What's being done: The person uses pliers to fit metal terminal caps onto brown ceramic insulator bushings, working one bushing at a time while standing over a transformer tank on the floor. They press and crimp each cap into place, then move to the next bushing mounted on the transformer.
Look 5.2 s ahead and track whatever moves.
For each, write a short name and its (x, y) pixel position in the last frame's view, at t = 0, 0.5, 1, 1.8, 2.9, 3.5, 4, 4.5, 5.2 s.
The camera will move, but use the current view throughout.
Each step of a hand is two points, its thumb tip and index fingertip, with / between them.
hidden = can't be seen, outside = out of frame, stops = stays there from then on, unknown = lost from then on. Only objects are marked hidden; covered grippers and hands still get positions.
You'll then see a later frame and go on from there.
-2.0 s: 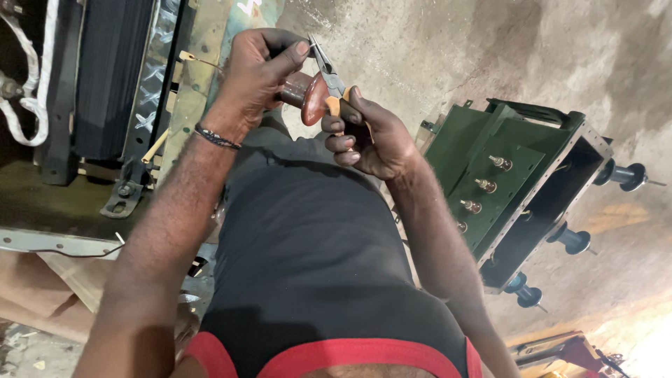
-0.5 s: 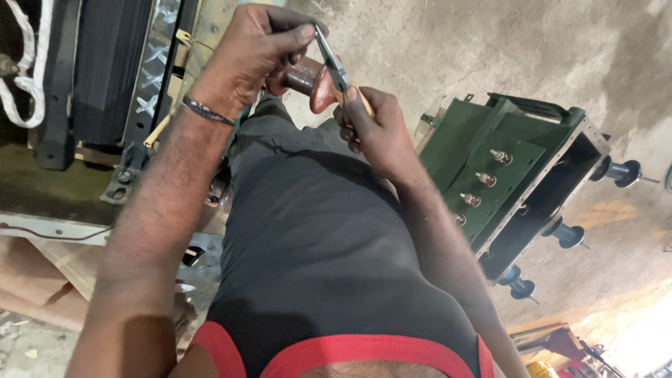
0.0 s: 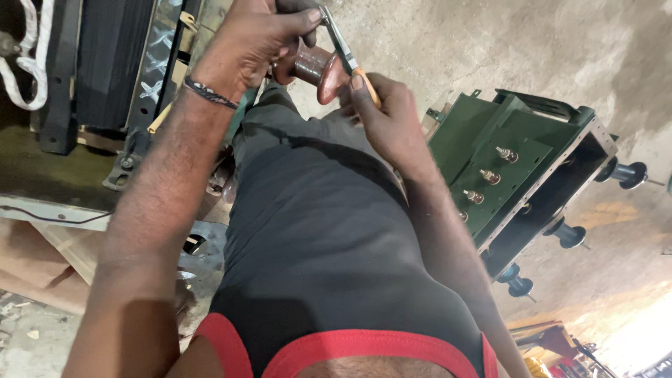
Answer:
orange-handled needle-nose pliers: (351, 65) (352, 68) (356, 70) (359, 72) (379, 64) (397, 88) (436, 73) (495, 81) (553, 42)
thin copper lead wire: (209, 28) (217, 33) (221, 37) (222, 36) (213, 24) (204, 5) outside stops
left hand: (321, 12)/(314, 19) (328, 17)/(323, 30) (346, 17)/(336, 29) (345, 19)/(341, 30) outside outside outside outside outside
right hand: (354, 75)/(343, 95) (364, 74)/(353, 105) (371, 77)/(359, 107) (365, 82)/(361, 106) (381, 86)/(394, 75) (399, 103)/(395, 108) (436, 88)/(426, 94) (507, 74)/(475, 85) (561, 27)/(529, 35)

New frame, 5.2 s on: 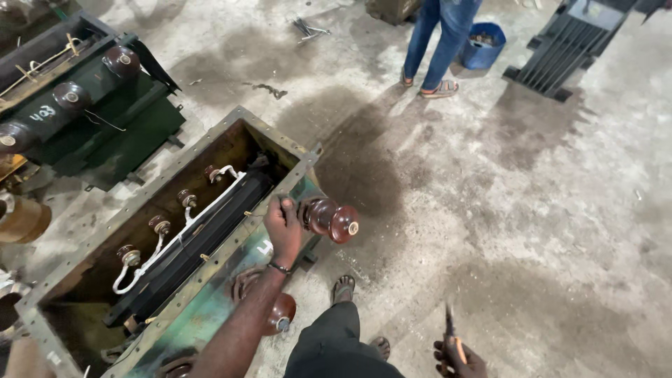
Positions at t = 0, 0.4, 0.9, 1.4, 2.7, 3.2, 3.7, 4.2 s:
orange-handled needle-nose pliers: (453, 336) (427, 285) (393, 231) (376, 213) (370, 210) (364, 202) stops
thin copper lead wire: (268, 215) (267, 201) (266, 188) (265, 177) (266, 189) stops
left hand: (289, 192)/(293, 199) (344, 200)/(342, 202) (344, 183)/(343, 183) (343, 172)/(349, 171) (352, 179)/(357, 184) (352, 180)/(355, 184) (353, 182)/(356, 185) (354, 186)/(356, 188)
right hand: (446, 323)/(436, 327) (419, 283)/(420, 289) (386, 235)/(389, 238) (371, 219)/(374, 220) (364, 212)/(370, 217) (357, 206)/(366, 208) (361, 209)/(369, 212) (357, 209)/(367, 195)

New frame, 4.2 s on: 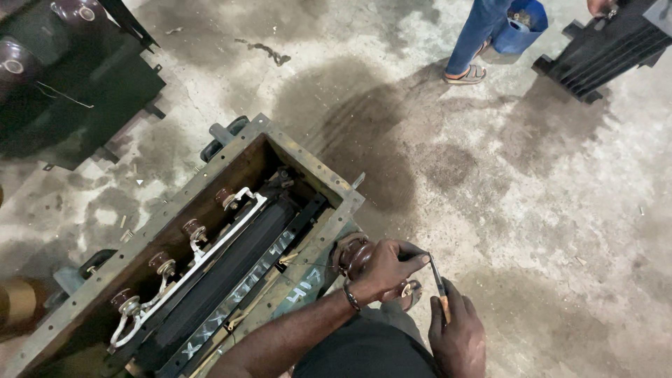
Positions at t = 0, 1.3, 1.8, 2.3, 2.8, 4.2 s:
orange-handled needle-nose pliers: (442, 293) (438, 297) (450, 256) (434, 259) (426, 266) (403, 266)
thin copper lead wire: (320, 267) hidden (304, 260) (312, 264) (324, 268) (307, 261)
left hand: (426, 260)/(425, 258) (414, 261)/(410, 265) (421, 235)/(423, 233) (404, 232)/(405, 233) (387, 235)/(391, 228) (371, 241)/(377, 238)
right hand: (434, 298)/(446, 279) (433, 303)/(442, 271) (430, 260)/(433, 242) (434, 272)/(426, 273) (426, 279)/(412, 258) (409, 280)/(388, 280)

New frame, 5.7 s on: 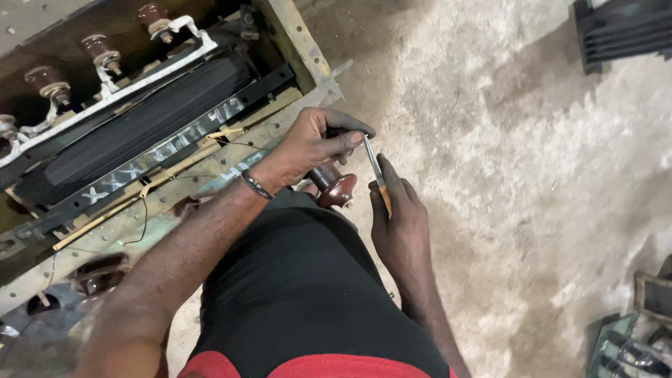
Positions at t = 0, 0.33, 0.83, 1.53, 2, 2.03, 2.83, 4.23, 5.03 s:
orange-handled needle-nose pliers: (380, 183) (379, 183) (367, 174) (366, 179) (370, 176) (370, 176) (360, 171) (363, 170) (371, 169)
thin copper lead wire: (257, 148) (256, 146) (252, 147) (248, 150) (253, 151) (253, 151) (244, 141) hidden hidden
left hand: (362, 140)/(369, 136) (362, 141)/(366, 141) (349, 134)/(354, 135) (347, 138)/(347, 140) (348, 136)/(346, 139) (348, 136)/(346, 139) (341, 119)/(352, 118) (336, 127)/(345, 127) (341, 111)/(353, 102)
right hand: (375, 190)/(384, 156) (370, 193)/(368, 174) (367, 188)/(352, 171) (366, 190)/(351, 179) (366, 189)/(372, 160) (365, 189)/(371, 161) (353, 183)/(349, 156) (355, 180)/(347, 158) (378, 181)/(361, 157)

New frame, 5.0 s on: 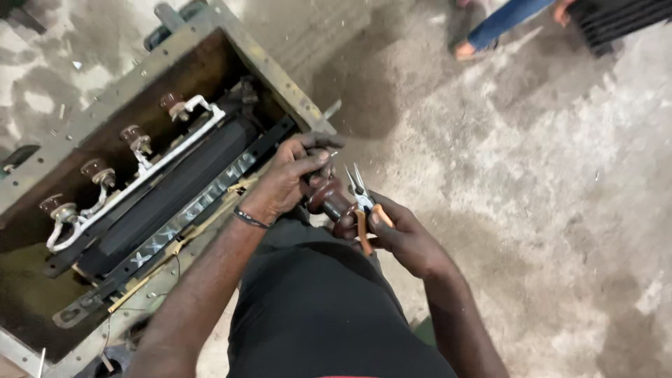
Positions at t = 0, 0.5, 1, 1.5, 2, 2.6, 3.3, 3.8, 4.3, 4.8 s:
orange-handled needle-nose pliers: (364, 202) (359, 205) (355, 203) (358, 204) (358, 198) (350, 212) (362, 212) (374, 218) (414, 211) (424, 214)
left hand: (326, 156)/(337, 146) (325, 162)/(336, 155) (327, 165)/(338, 158) (328, 166)/(337, 165) (324, 158)/(331, 157) (327, 166)/(337, 166) (335, 172)/(345, 171) (317, 138)/(324, 137) (311, 178)/(314, 201) (303, 179)/(314, 178)
right hand: (372, 213)/(355, 192) (361, 214)/(348, 195) (350, 217)/(342, 189) (346, 212)/(335, 190) (355, 208)/(344, 189) (365, 222)/(332, 212) (355, 222)/(343, 217) (374, 229)/(358, 214) (414, 217)/(407, 195) (420, 217)/(415, 201)

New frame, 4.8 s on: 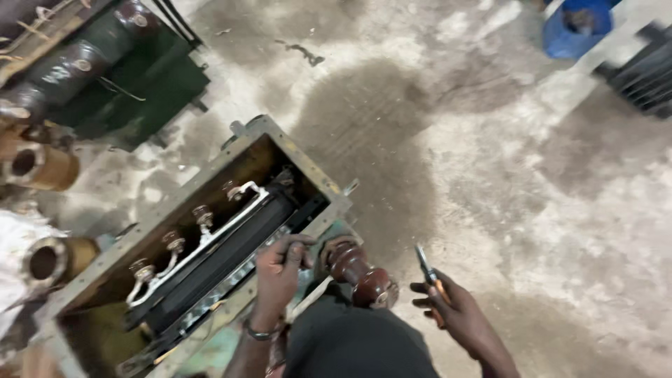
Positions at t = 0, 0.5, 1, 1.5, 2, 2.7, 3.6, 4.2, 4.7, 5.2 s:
orange-handled needle-nose pliers: (432, 279) (438, 292) (423, 302) (373, 351) (336, 376) (335, 364) outside outside outside (369, 365)
metal terminal bolt with cap: hidden hidden outside outside outside outside outside outside outside (327, 365)
left hand: (301, 240)/(312, 240) (278, 268)/(278, 267) (286, 324)/(294, 319) outside outside outside outside outside outside outside
right hand: (425, 282)/(424, 268) (437, 303)/(430, 283) (419, 311)/(413, 290) (371, 366)/(370, 340) outside/(337, 364) outside/(330, 357) outside/(321, 358) outside/(327, 367) outside/(348, 361) (375, 374)/(366, 349)

